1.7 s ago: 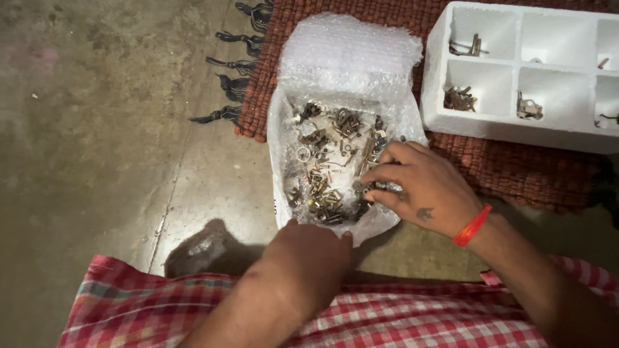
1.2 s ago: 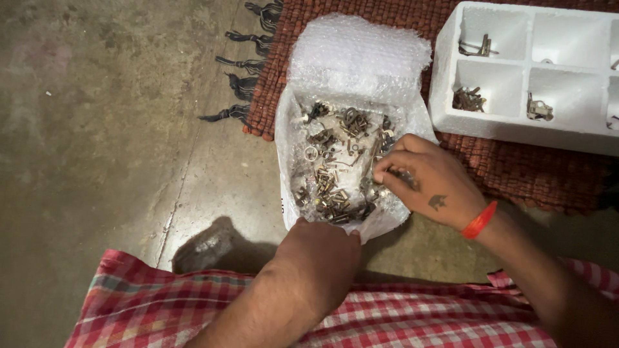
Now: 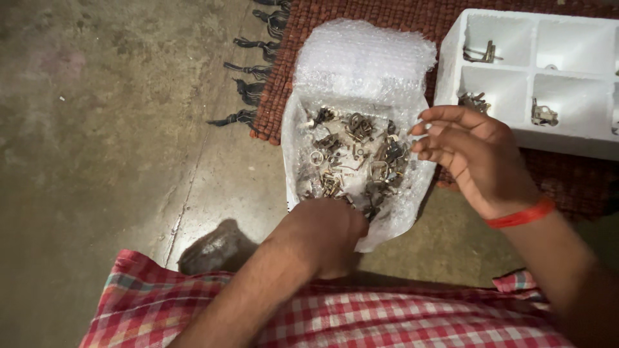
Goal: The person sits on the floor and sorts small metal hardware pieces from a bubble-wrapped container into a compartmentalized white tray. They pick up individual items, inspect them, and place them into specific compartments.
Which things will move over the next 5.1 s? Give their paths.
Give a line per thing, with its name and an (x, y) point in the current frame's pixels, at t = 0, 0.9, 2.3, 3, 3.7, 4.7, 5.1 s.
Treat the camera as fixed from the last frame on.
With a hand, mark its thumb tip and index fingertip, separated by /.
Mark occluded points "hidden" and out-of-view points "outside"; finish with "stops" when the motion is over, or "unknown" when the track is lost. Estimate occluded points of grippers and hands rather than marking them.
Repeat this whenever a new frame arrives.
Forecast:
small round metal nut: (427, 127) (460, 109) (505, 90) outside hidden hidden hidden
left hand: (353, 259)/(344, 249) (396, 194)/(382, 181) (394, 191)/(384, 177) (387, 193)/(373, 175) (378, 221)/(387, 204) (382, 239)/(386, 221) (383, 229)/(374, 229)
right hand: (436, 133)/(425, 125) (543, 75)/(453, 69) (596, 52)/(503, 44) outside (436, 133)/(425, 122) (403, 160)/(403, 155) (455, 110)/(403, 113)

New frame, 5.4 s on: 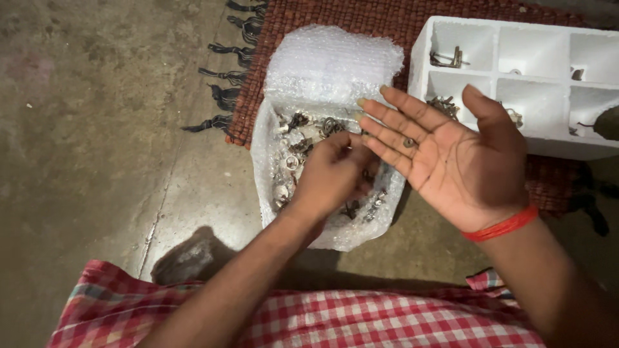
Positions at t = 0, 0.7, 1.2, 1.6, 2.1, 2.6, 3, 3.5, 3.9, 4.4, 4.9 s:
small round metal nut: (408, 142) (355, 155) (370, 147) (387, 154) (411, 135) (341, 178) (336, 168) (334, 165) (340, 167) (351, 165) (402, 135)
left hand: (369, 142)/(376, 155) (297, 94)/(389, 105) (319, 95)/(390, 88) (305, 89)/(386, 84) (244, 78)/(317, 66) (318, 110)/(402, 108) (293, 93)/(366, 84) (287, 89)/(359, 78) (279, 90)/(365, 75) (300, 91)/(388, 87) (385, 127)/(403, 143)
right hand: (478, 82)/(377, 95) (537, 81)/(451, 76) (444, 106)/(377, 127) (443, 109)/(373, 130) (488, 91)/(384, 107) (502, 116)/(354, 112) (491, 123)/(474, 45) (395, 136)/(355, 136) (352, 178)/(352, 152) (357, 175)/(363, 163) (391, 154)/(413, 136)

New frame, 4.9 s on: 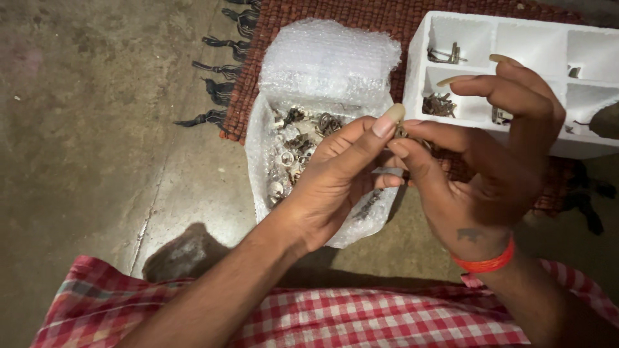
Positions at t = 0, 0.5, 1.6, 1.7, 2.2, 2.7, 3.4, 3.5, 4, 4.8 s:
small round metal nut: (400, 132) (403, 137) (402, 139) (403, 138) (397, 132) (382, 122) (366, 122) (367, 123) (369, 121) (372, 124)
left hand: (382, 124)/(402, 141) (382, 133)/(406, 142) (381, 135)/(405, 136) (382, 135)/(406, 135) (378, 136)/(398, 139) (359, 124)/(383, 121) (348, 116)/(380, 128) (348, 114)/(381, 131) (349, 115)/(374, 121) (355, 116)/(389, 127)
right hand: (389, 152)/(412, 134) (396, 155)/(428, 134) (401, 157)/(427, 138) (400, 157)/(427, 138) (389, 159)/(422, 131) (370, 184)/(396, 137) (359, 197)/(382, 139) (358, 197)/(381, 138) (364, 187)/(381, 132) (406, 155)/(428, 129)

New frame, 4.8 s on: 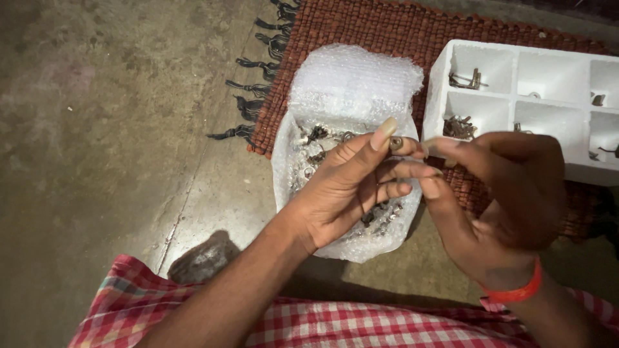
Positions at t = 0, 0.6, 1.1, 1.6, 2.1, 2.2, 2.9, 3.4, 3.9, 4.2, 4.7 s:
small round metal nut: (396, 143) (412, 168) (418, 173) (425, 180) (423, 181) (423, 182) (420, 173) (420, 178) (417, 177) (416, 175) (413, 169)
left hand: (380, 135)/(412, 147) (402, 150)/(421, 173) (409, 157)/(445, 173) (418, 158)/(452, 180) (419, 159)/(444, 186) (421, 157)/(447, 187) (409, 151)/(445, 170) (411, 161)/(431, 188) (408, 158)/(420, 191) (404, 156)/(423, 185) (403, 147)/(407, 180)
right hand: (428, 174)/(450, 151) (421, 181)/(442, 164) (427, 182)/(445, 167) (433, 177)/(454, 176) (429, 173)/(444, 174) (430, 174)/(442, 175) (425, 186)/(443, 165) (426, 173)/(442, 169) (420, 175)/(430, 171) (423, 175)/(437, 167) (423, 171)/(438, 163)

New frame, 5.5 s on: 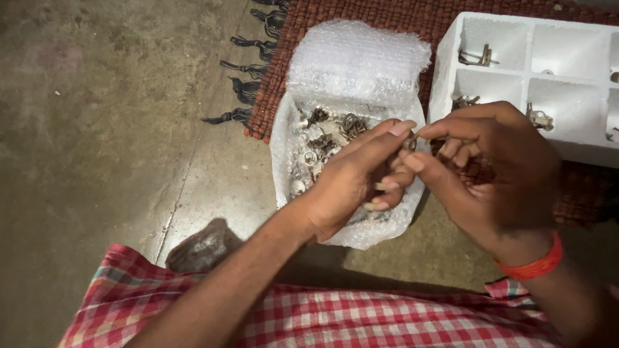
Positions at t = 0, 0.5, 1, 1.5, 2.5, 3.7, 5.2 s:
small round metal nut: (410, 144) (430, 126) hidden hidden hidden hidden hidden
left hand: (400, 128)/(412, 158) (383, 102)/(389, 149) (397, 127)/(369, 159) (381, 157)/(362, 155) (350, 162)/(345, 158) (330, 193)/(330, 175) (338, 179)/(348, 148)
right hand: (416, 155)/(434, 135) (443, 132)/(419, 129) (586, 72)/(592, 62) outside (395, 168)/(393, 152) (378, 225)/(377, 215) (423, 213)/(420, 199)

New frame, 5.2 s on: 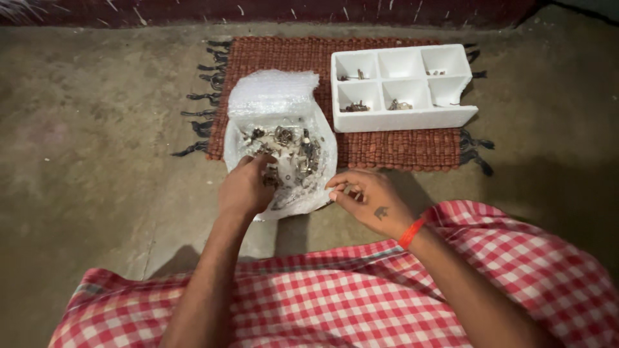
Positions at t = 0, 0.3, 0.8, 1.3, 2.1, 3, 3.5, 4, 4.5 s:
left hand: (269, 187)/(273, 161) (269, 192)/(274, 161) (251, 187)/(252, 167) (255, 181)/(257, 166) (267, 178)/(255, 144) (271, 177)/(267, 161) (262, 174)/(269, 158) (259, 179)/(272, 153) (287, 178)/(284, 157)

